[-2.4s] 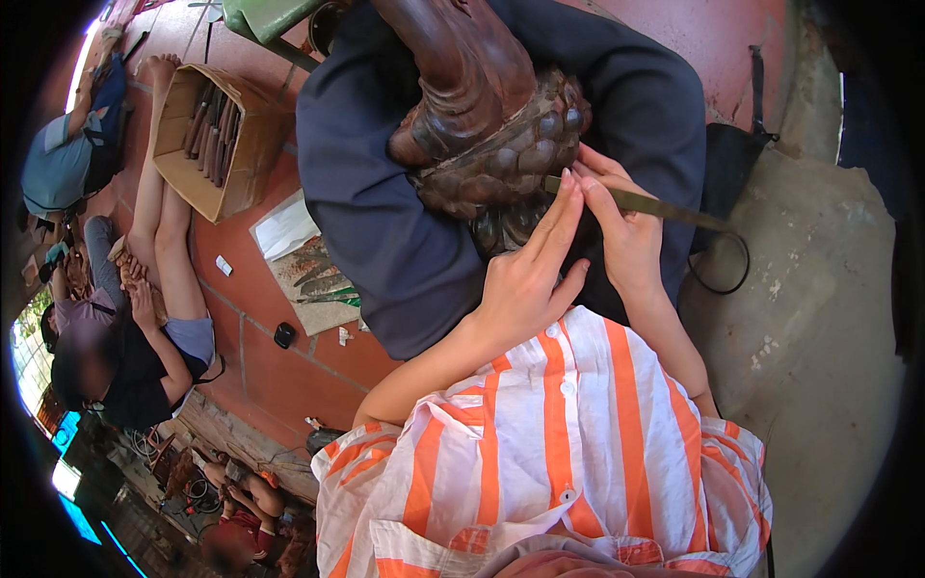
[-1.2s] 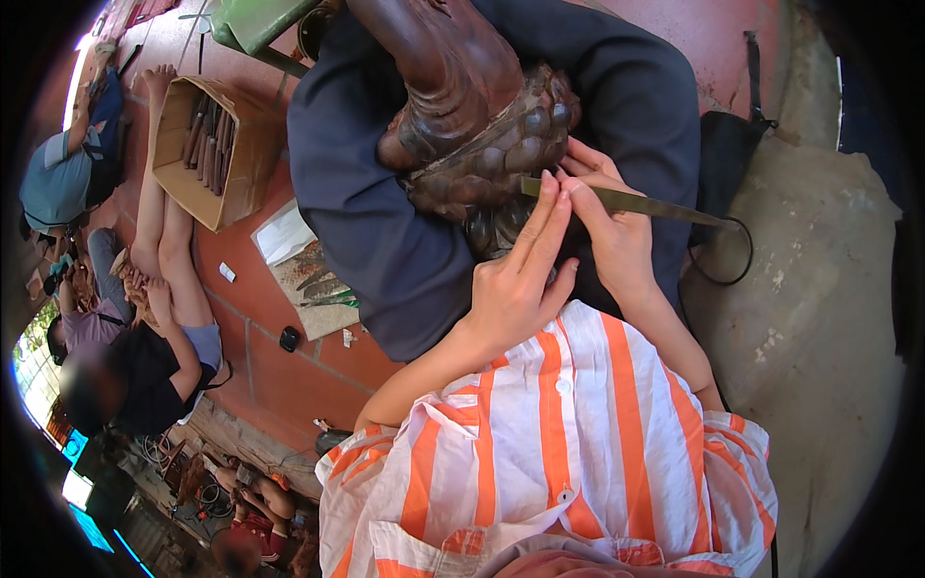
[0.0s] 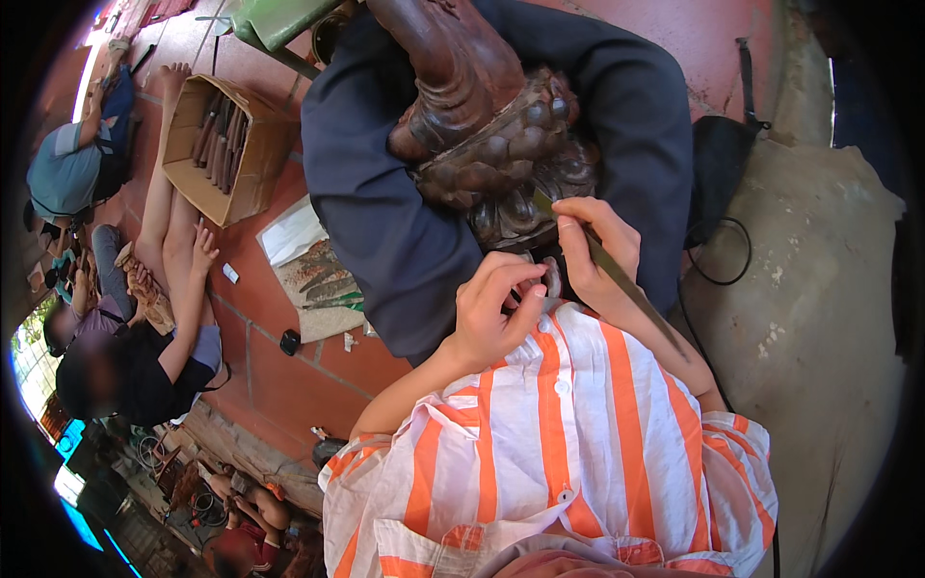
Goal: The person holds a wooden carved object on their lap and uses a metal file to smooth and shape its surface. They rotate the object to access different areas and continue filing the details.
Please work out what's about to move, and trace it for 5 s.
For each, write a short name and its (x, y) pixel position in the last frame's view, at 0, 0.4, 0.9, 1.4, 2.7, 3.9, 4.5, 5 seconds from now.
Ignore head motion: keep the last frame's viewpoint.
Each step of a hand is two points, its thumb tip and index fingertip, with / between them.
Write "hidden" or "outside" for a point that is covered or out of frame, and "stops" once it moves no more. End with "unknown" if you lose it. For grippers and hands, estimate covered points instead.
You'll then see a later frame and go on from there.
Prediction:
dark carved wooden statue: (481, 118) (481, 118) (468, 101) (465, 102) (408, 125) (435, 141) (436, 127) (433, 130)
flat metal file: (613, 270) (642, 253) (628, 237) (620, 227) (618, 208) (646, 217) (604, 134) (603, 145)
left hand: (536, 285)/(538, 263) (392, 138)/(393, 113) outside outside (263, 78)/(283, 45) (285, 174)/(287, 136) (496, 197)/(433, 98) (517, 191)/(455, 120)
right hand: (561, 219)/(560, 208) (601, 216)/(582, 227) (589, 242)/(573, 214) (584, 225)/(567, 227) (575, 202)/(563, 171) (606, 217)/(588, 165) (552, 151)/(551, 144) (533, 163)/(533, 152)

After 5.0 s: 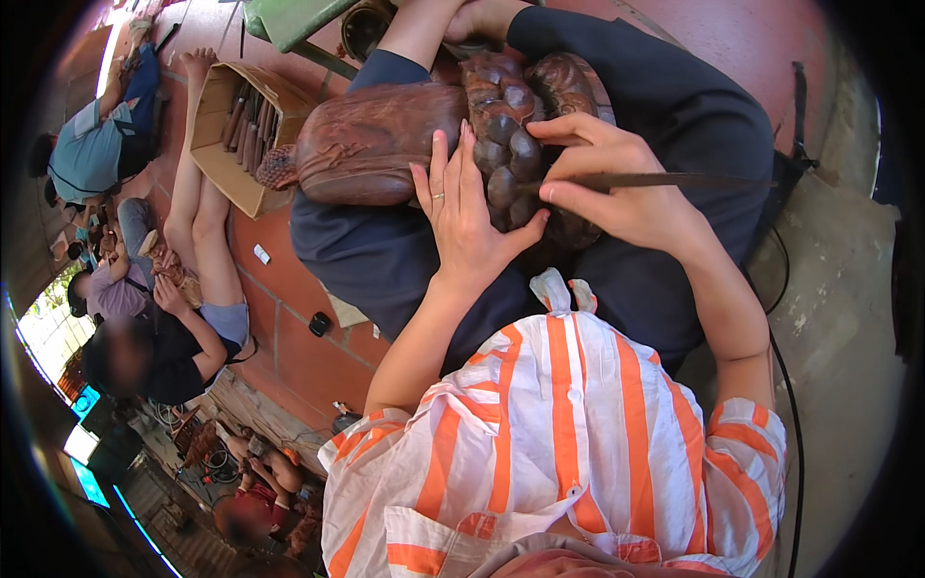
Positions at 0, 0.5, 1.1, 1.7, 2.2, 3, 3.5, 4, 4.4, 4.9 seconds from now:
flat metal file: (629, 181) (604, 181) (605, 188) (608, 170) (633, 129) (616, 95) (610, 95) (614, 102) (621, 113) (612, 159)
right hand: (548, 195)/(550, 180) (545, 197)/(544, 181) (545, 192)/(546, 179) (539, 184)/(543, 168) (538, 167)/(541, 156) (535, 155)/(539, 145) (527, 156)/(533, 142) (529, 154)/(534, 150) (526, 159)/(530, 152) (531, 181)/(533, 166)

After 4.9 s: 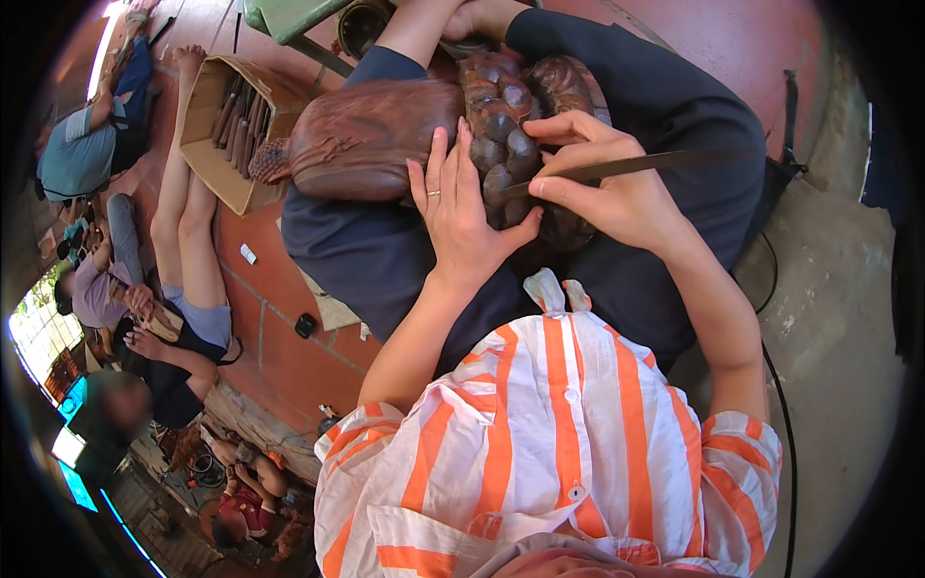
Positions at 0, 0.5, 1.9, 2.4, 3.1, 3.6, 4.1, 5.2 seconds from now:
flat metal file: (619, 166) (660, 174) (627, 189) (622, 186) (631, 173) (623, 223) (633, 215) (628, 207)
left hand: (530, 206)/(466, 131) (500, 193)/(465, 136) (528, 222)/(465, 126) (529, 221)/(470, 126) unknown
right hand: (540, 185)/(541, 171) (606, 158)/(607, 156) (551, 198)/(547, 191) (550, 189)/(553, 184) (551, 183)/(552, 177) (559, 219)/(559, 205) (548, 211)/(548, 197) (551, 207)/(549, 198)

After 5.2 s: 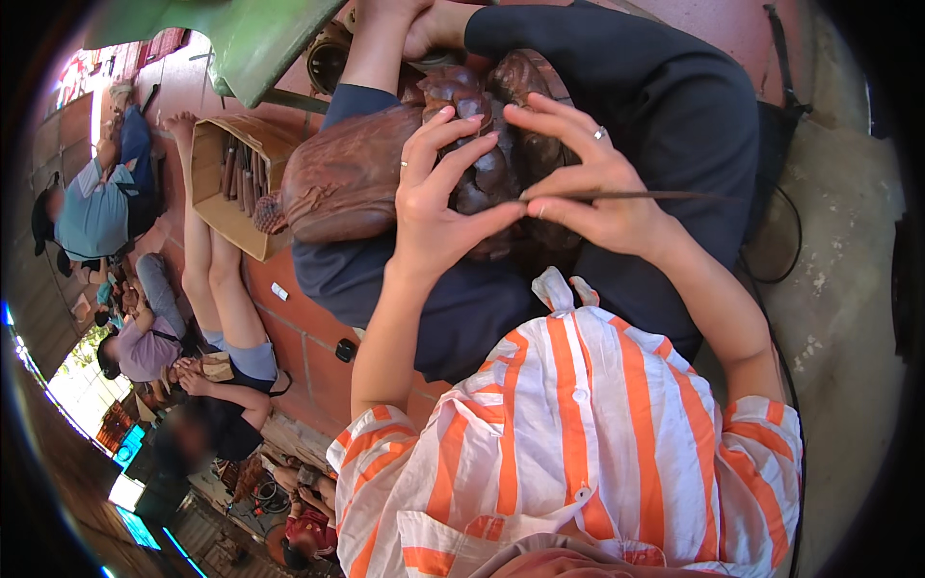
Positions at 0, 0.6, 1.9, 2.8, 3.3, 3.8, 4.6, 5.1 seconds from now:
flat metal file: (614, 195) (612, 196) (665, 147) (614, 180) (618, 190) (595, 212) (607, 204) (607, 198)
left hand: (513, 203)/(495, 141) (509, 207)/(496, 143) (424, 176)/(415, 117) (508, 195)/(490, 139) (506, 202)/(492, 138) (501, 217)/(492, 140) (507, 208)/(495, 147) (510, 208)/(495, 148)
right hand: (533, 211)/(531, 201) (530, 212)/(527, 201) (593, 147)/(590, 144) (538, 205)/(537, 194) (534, 213)/(532, 200) (524, 235)/(525, 217) (527, 225)/(525, 211) (531, 222)/(527, 205)

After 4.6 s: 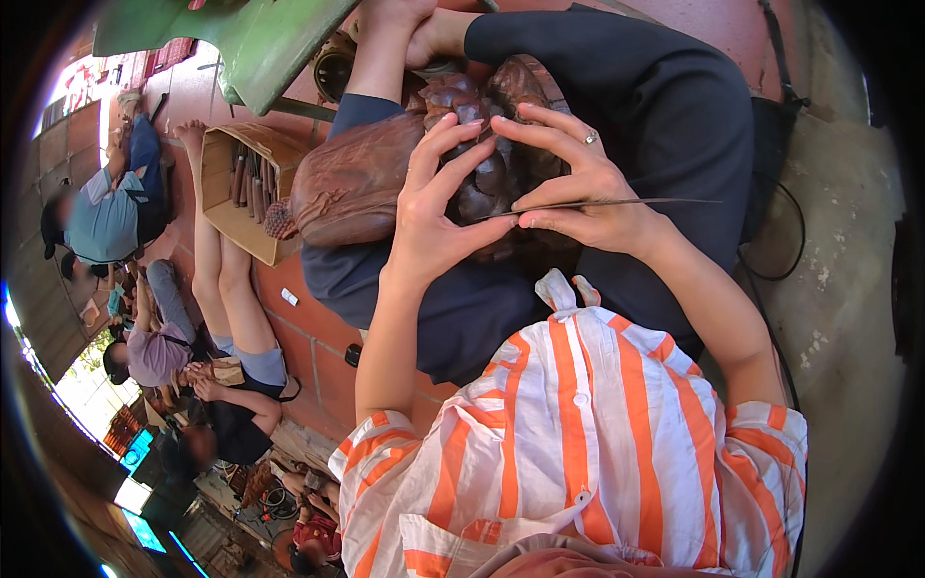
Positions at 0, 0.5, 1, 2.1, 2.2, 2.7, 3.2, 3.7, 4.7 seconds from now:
flat metal file: (604, 202) (604, 197) (625, 152) (679, 116) (673, 122) (611, 219) (619, 228) (606, 241) (631, 240)
left hand: (508, 210)/(494, 151) (511, 210)/(495, 152) (514, 225)/(468, 126) (409, 179)/(389, 145) (424, 192)/(397, 156) (521, 237)/(435, 183) (545, 220)/(432, 169) (537, 233)/(434, 166) (545, 223)/(431, 171)
right hand: (527, 226)/(525, 212) (531, 222)/(527, 206) (562, 165)/(555, 158) (638, 84)/(607, 78) (632, 91)/(599, 87) (556, 222)/(552, 216) (562, 227)/(555, 223) (558, 232)/(553, 225) (592, 230)/(586, 237)

